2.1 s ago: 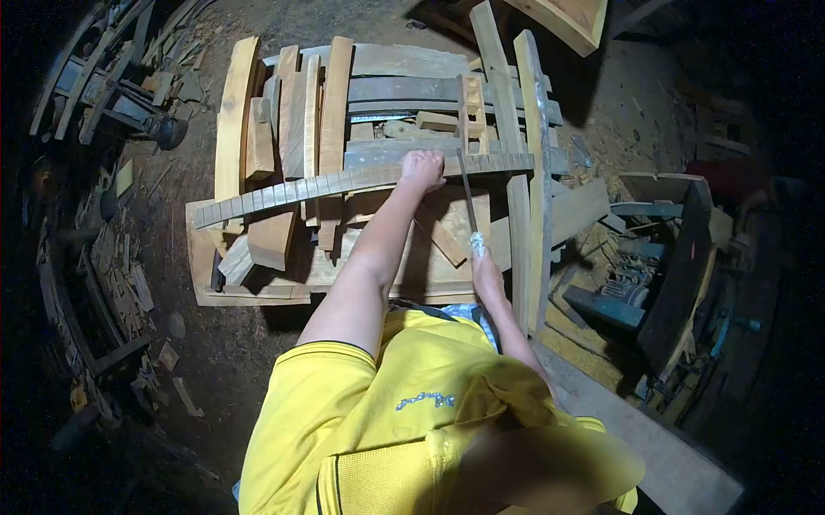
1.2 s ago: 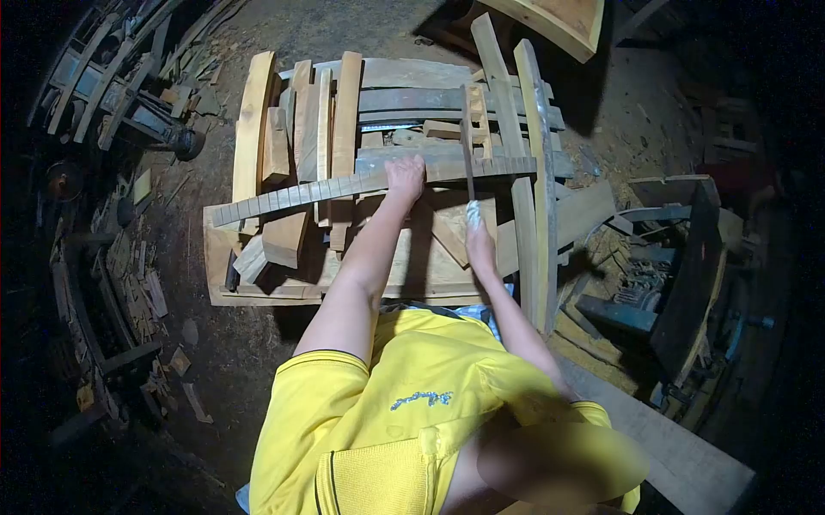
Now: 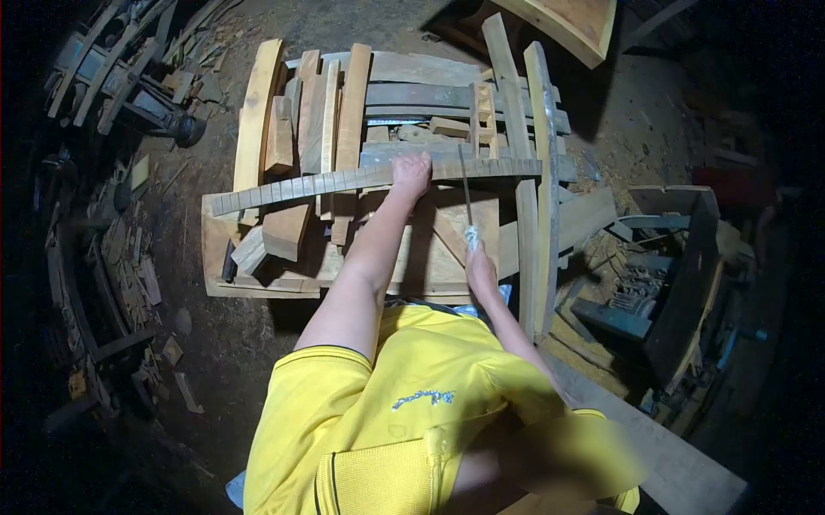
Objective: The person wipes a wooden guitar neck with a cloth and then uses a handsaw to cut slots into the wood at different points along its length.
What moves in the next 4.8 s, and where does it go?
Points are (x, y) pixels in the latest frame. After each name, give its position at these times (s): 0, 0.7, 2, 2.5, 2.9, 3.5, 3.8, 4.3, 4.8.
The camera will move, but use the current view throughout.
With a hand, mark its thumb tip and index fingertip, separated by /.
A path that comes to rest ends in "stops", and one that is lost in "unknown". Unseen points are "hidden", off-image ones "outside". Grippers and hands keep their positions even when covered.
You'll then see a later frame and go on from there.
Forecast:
thin handsaw with white wrapped handle: (468, 203) (469, 211) (471, 198) (471, 198) (467, 177) (464, 171) (465, 173) (473, 205) (462, 165)
right hand: (470, 246)/(476, 244) (473, 257)/(479, 253) (476, 243)/(482, 237) (477, 241)/(482, 237) (474, 221)/(479, 218) (470, 214)/(475, 210) (472, 216)/(477, 212) (478, 251)/(483, 245) (469, 205)/(475, 202)

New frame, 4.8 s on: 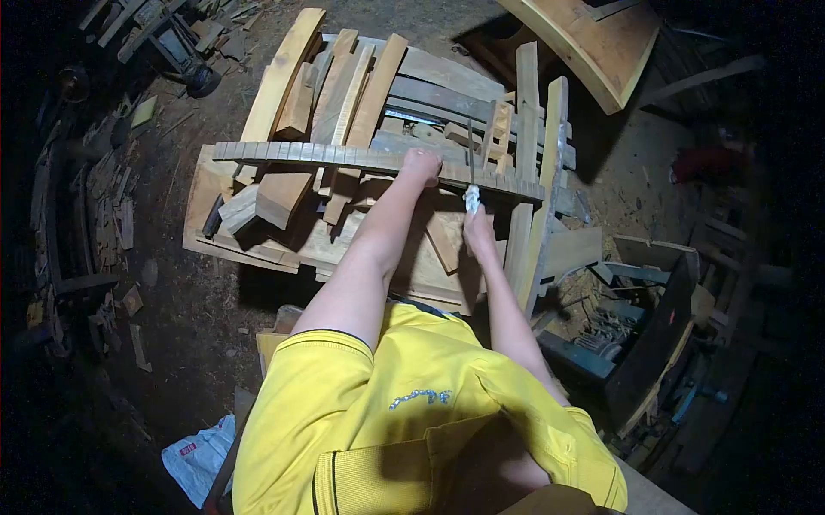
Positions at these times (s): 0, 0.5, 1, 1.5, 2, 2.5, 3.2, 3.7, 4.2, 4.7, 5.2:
thin handsaw with white wrapped handle: (472, 173) (471, 176) (473, 210) (473, 200) (474, 191) (476, 197) (466, 200) (464, 200) (464, 171) (464, 161) (465, 185)
right hand: (470, 211)/(475, 210) (469, 217)/(474, 215) (470, 257)/(475, 255) (470, 243)/(473, 240) (474, 234)/(482, 225) (476, 244)/(487, 220) (463, 243)/(475, 218) (461, 248)/(470, 223) (464, 210)/(472, 185) (464, 199)/(472, 174) (463, 232)/(471, 205)

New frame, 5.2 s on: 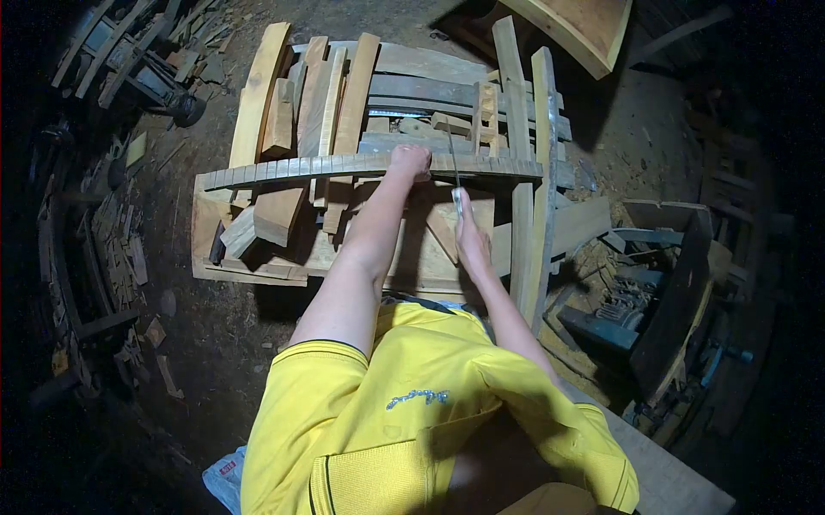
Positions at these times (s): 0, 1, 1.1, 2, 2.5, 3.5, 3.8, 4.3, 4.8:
thin handsaw with white wrapped handle: (456, 175) (461, 197) (459, 196) (453, 153) (457, 193) (458, 180) (452, 146) (459, 180) (458, 181)
right hand: (461, 224)/(466, 194) (464, 248)/(473, 220) (464, 246)/(471, 217) (458, 195)/(463, 168) (458, 246)/(465, 216) (462, 230)/(466, 199) (458, 188)/(459, 160) (463, 233)/(467, 202) (463, 233)/(465, 202)

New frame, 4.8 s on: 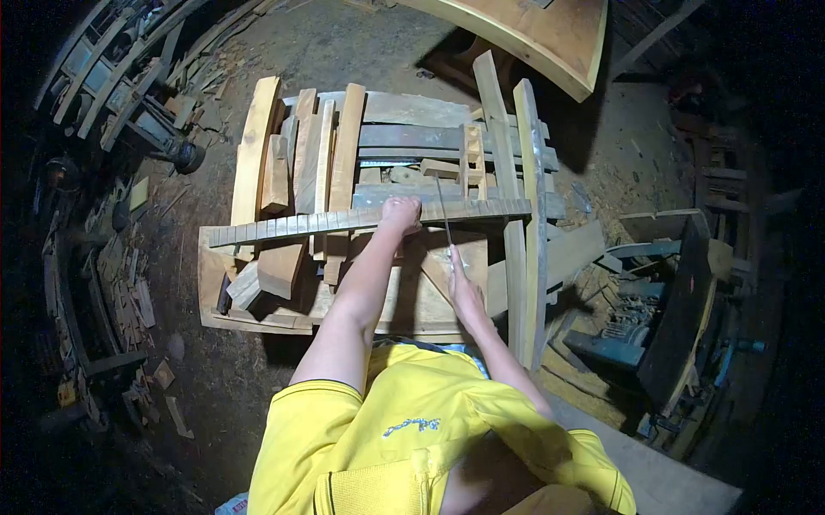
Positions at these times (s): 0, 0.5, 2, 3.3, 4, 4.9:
thin handsaw with white wrapped handle: (447, 229) (445, 208) (447, 227) (447, 230) (445, 218) (449, 244)
right hand: (455, 278)/(455, 249) (452, 252)/(454, 224) (456, 274)/(456, 246) (456, 274)/(457, 247) (453, 265)/(455, 236) (456, 294)/(461, 264)

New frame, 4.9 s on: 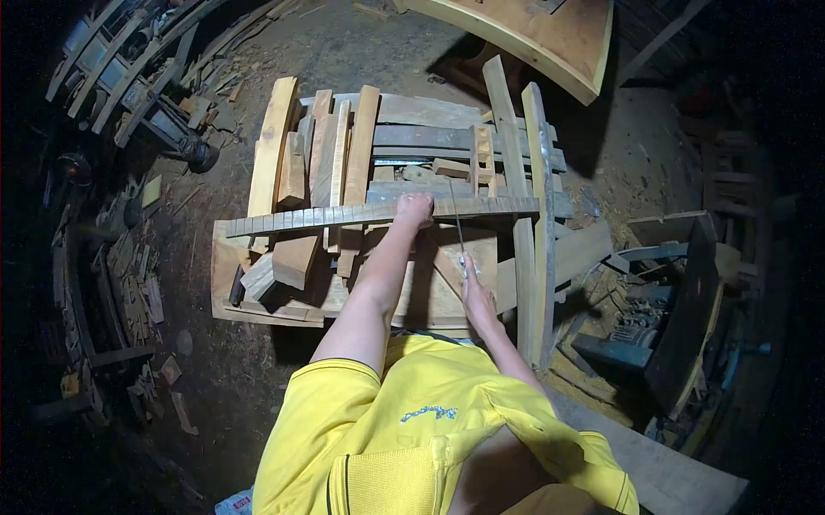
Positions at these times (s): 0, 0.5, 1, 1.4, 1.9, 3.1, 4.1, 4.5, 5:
thin handsaw with white wrapped handle: (460, 237) (456, 213) (451, 196) (453, 208) (459, 232) (457, 220) (453, 202) (460, 237) (453, 200)
right hand: (467, 286)/(471, 257) (465, 256)/(466, 228) (460, 229)/(459, 203) (462, 251)/(463, 222) (468, 275)/(467, 248) (464, 263)/(466, 235) (460, 243)/(460, 216) (469, 284)/(470, 256) (460, 239)/(462, 211)

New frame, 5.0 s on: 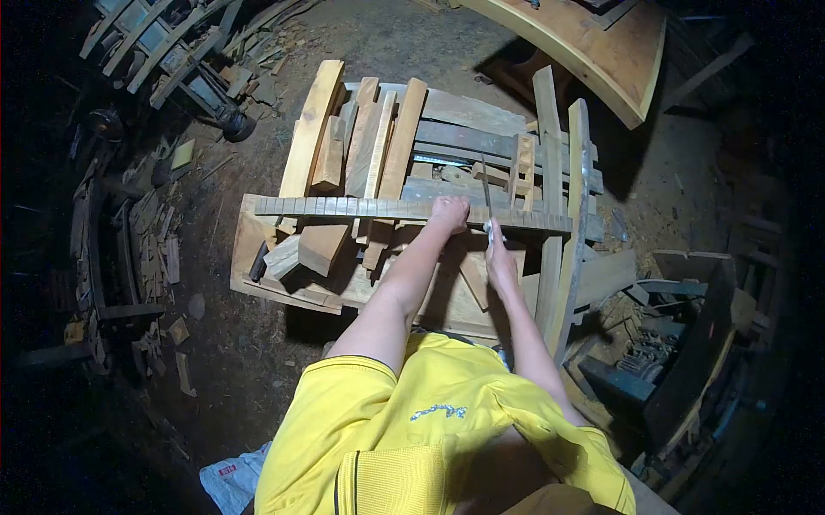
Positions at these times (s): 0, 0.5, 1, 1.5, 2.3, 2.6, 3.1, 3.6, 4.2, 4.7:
slotted wooden guitar neck: (414, 210) (413, 209) (414, 209) (414, 210) (414, 211) (415, 210) (410, 211) (408, 203) (410, 187) (410, 187)
thin handsaw with white wrapped handle: (490, 210) (488, 210) (492, 254) (490, 228) (491, 257) (494, 265) (502, 265) (505, 261) (493, 245) (493, 242)
left hand: (461, 220)/(460, 206) (460, 220)/(459, 205) (460, 218)/(460, 206) (460, 219)/(459, 206) (461, 223)/(459, 207) (462, 221)/(460, 207) (445, 223)/(450, 203) (376, 210)/(382, 193) (388, 271)/(384, 268) (373, 331)/(361, 336)
right hand: (491, 250)/(497, 222) (490, 251)/(495, 224) (493, 302)/(499, 274) (490, 273)/(497, 246) (491, 304)/(498, 278) (493, 313)/(505, 287) (503, 312)/(512, 287) (512, 310)/(518, 284) (492, 293)/(503, 269) (489, 292)/(504, 269)

